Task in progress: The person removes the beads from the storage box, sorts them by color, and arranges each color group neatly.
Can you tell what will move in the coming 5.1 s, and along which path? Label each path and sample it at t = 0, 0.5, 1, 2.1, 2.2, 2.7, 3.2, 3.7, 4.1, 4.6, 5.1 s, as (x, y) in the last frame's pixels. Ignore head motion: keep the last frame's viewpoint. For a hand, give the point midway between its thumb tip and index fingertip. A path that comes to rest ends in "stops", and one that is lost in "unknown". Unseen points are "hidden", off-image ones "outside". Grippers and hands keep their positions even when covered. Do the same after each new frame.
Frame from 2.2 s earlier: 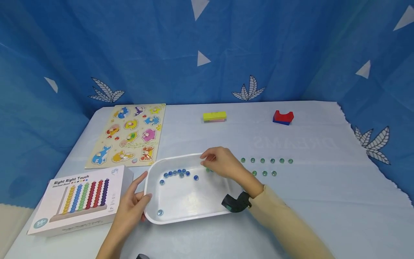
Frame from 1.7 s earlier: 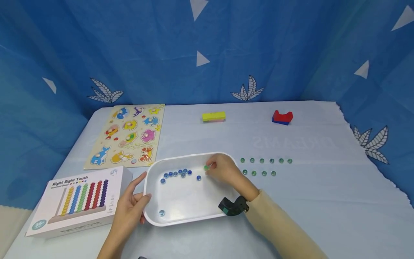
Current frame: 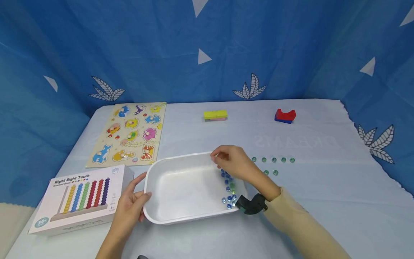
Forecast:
green glass marble: hidden hidden (177, 173) hidden hidden hidden (183, 166) (265, 166) (292, 173) (286, 172) (288, 172)
right hand: (211, 160) (212, 158) (206, 163) (171, 175) (170, 175) (168, 177) (182, 168) (266, 168) (293, 175) (288, 176) (288, 175)

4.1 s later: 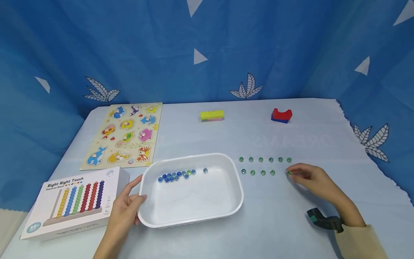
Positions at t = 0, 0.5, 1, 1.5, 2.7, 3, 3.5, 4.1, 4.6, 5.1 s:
green glass marble: (189, 173) (189, 173) (189, 173) (189, 173) (186, 174) (185, 174) (212, 162) (296, 166) (295, 173) (294, 172)
right hand: (289, 175) (285, 175) (285, 174) (284, 172) (184, 176) (181, 178) (211, 165) (297, 168) (296, 174) (295, 173)

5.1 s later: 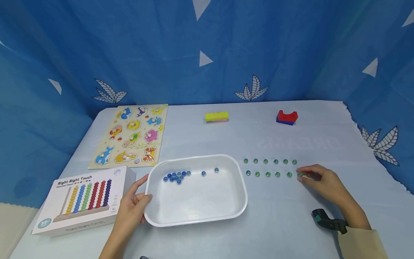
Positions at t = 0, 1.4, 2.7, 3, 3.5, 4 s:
blue glass marble: hidden (176, 179) (251, 184) (249, 187) stops
right hand: (300, 175) (171, 186) (251, 187) (248, 190) stops

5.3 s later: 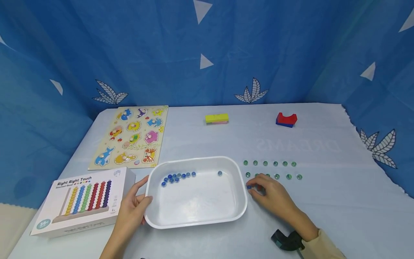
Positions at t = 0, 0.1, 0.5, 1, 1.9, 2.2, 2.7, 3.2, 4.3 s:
blue glass marble: hidden hidden hidden hidden hidden hidden (172, 181) (188, 168) (259, 187)
right hand: (249, 190) (249, 190) (247, 191) (247, 169) (168, 167) (170, 180) (168, 185) (185, 171) (258, 191)

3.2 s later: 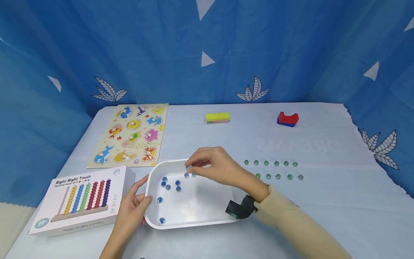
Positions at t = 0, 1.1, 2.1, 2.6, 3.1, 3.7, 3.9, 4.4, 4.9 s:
blue glass marble: (189, 168) (260, 187) stops
dark blue glass marble: hidden hidden hidden hidden hidden hidden (174, 180) (172, 180) (230, 169)
right hand: (186, 171) (259, 191) (259, 191) (263, 180) (210, 164) (170, 179) (169, 183) (168, 184) (228, 174)

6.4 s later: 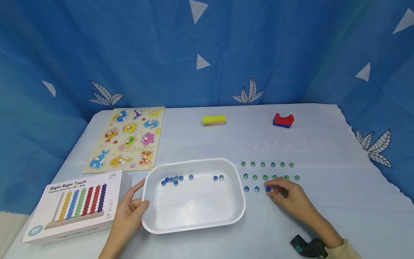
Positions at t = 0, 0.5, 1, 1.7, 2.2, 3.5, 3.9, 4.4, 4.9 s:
blue glass marble: hidden hidden hidden hidden hidden hidden (160, 187) (160, 191) (191, 172)
right hand: (267, 192) (271, 191) (269, 191) (266, 192) (266, 193) (166, 181) (157, 191) (156, 195) (190, 175)

